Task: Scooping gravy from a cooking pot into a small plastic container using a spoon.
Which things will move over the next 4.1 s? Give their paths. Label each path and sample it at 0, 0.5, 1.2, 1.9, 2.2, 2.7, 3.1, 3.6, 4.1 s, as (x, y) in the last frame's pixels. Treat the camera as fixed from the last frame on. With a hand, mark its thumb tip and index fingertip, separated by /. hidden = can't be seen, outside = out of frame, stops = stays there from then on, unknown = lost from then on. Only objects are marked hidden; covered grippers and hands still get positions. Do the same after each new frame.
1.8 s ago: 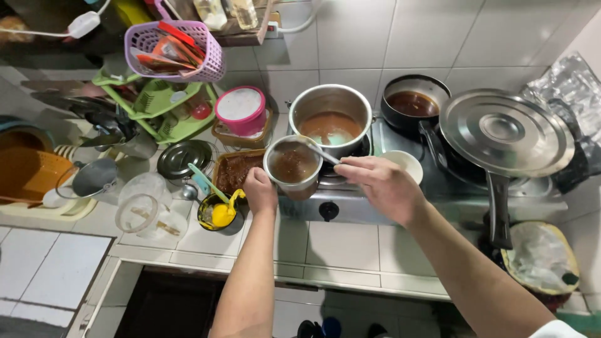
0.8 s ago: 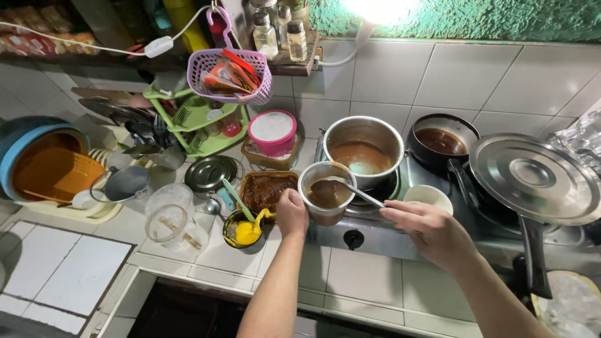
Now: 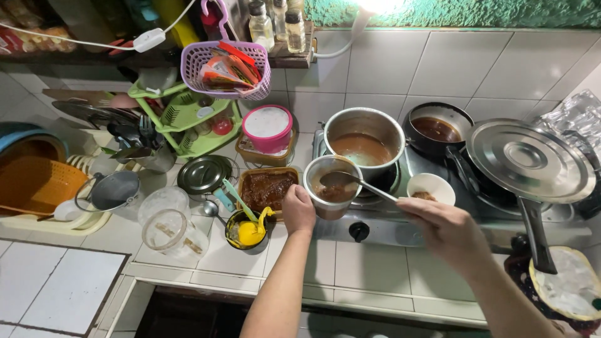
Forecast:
long metal spoon: (368, 187) (371, 180) (369, 180) (372, 182) (375, 180) (393, 174) (401, 176) (382, 174) (385, 176)
right hand: (416, 219)/(400, 206) (408, 223)/(397, 204) (406, 221)/(396, 201) (417, 223)/(402, 203) (419, 201)/(402, 195) (432, 190)/(417, 183) (450, 199)/(435, 185) (418, 193)/(404, 186) (422, 199)/(406, 187)

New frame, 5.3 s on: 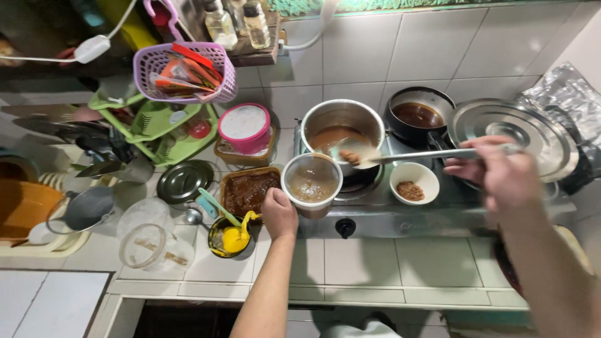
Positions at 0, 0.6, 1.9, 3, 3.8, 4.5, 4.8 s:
long metal spoon: (418, 155) (465, 180) (378, 133) (380, 127) (370, 140) (369, 119) (368, 129)
right hand: (486, 142)/(474, 142) (505, 214)/(494, 197) (400, 124)/(390, 123) (413, 103)/(407, 107) (404, 126)/(395, 122) (391, 105)/(386, 105) (387, 113)/(380, 115)

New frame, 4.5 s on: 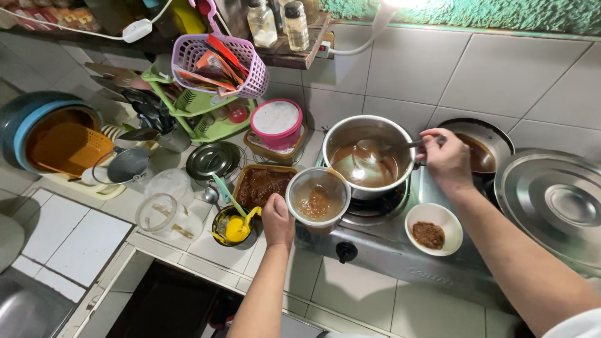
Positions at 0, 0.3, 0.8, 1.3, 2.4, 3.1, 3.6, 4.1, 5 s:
long metal spoon: (396, 147) (391, 159) (412, 152) (383, 166) (381, 170) (414, 142) (398, 155) (416, 151) (388, 171)
right hand: (425, 139)/(420, 137) (416, 147)/(409, 147) (464, 133)/(454, 136) (432, 165)/(421, 156) (423, 176)/(414, 161) (472, 134)/(463, 131) (425, 148)/(419, 147) (461, 135)/(451, 138) (438, 162)/(424, 157)

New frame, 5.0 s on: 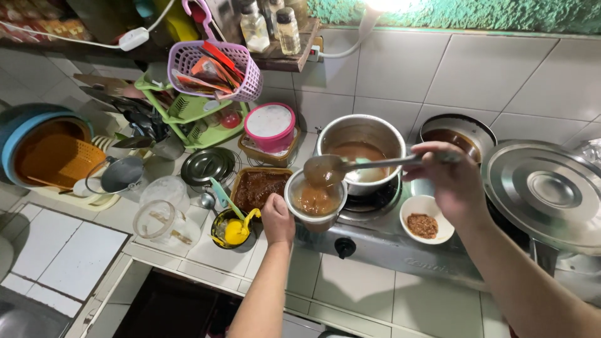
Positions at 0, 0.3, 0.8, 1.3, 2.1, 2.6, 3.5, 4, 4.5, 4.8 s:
long metal spoon: (380, 163) (406, 143) (388, 163) (405, 146) (343, 205) (349, 232) (358, 221) (357, 207) (357, 202) (350, 204)
right hand: (426, 152)/(413, 149) (452, 134)/(440, 132) (412, 148)/(407, 149) (454, 131)/(444, 131) (381, 238)/(362, 222) (395, 291)/(372, 271) (412, 270)/(380, 249) (386, 238)/(373, 224) (387, 231)/(373, 218) (381, 237)/(366, 224)

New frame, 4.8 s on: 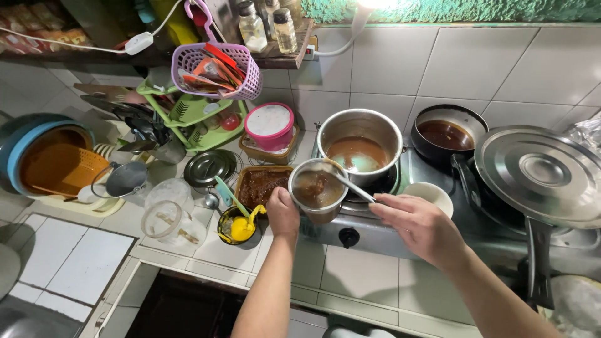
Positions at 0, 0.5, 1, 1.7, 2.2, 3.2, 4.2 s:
long metal spoon: (355, 189) (360, 208) (355, 197) (354, 198) (357, 197) (362, 195) (357, 190)
right hand: (387, 218)/(371, 206) (408, 249)/(394, 236) (390, 225)/(373, 212) (390, 222)/(376, 214) (396, 226)/(380, 215) (398, 228)/(383, 213) (392, 218)/(378, 205)

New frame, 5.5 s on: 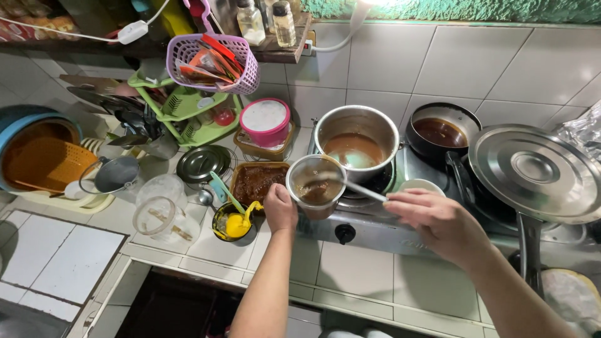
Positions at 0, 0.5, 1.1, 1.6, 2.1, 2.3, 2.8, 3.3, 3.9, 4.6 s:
long metal spoon: (361, 189) (367, 195) (361, 189) (363, 182) (357, 190) (365, 186) (361, 200) (358, 188) (355, 177) (354, 191)
right hand: (403, 214)/(386, 203) (410, 226)/(399, 207) (394, 212)/(381, 201) (394, 208)/(384, 195) (391, 211)/(378, 202) (393, 210)/(384, 196) (399, 234)/(388, 217) (387, 213)/(378, 202) (389, 203)/(376, 192) (374, 203)/(370, 196)

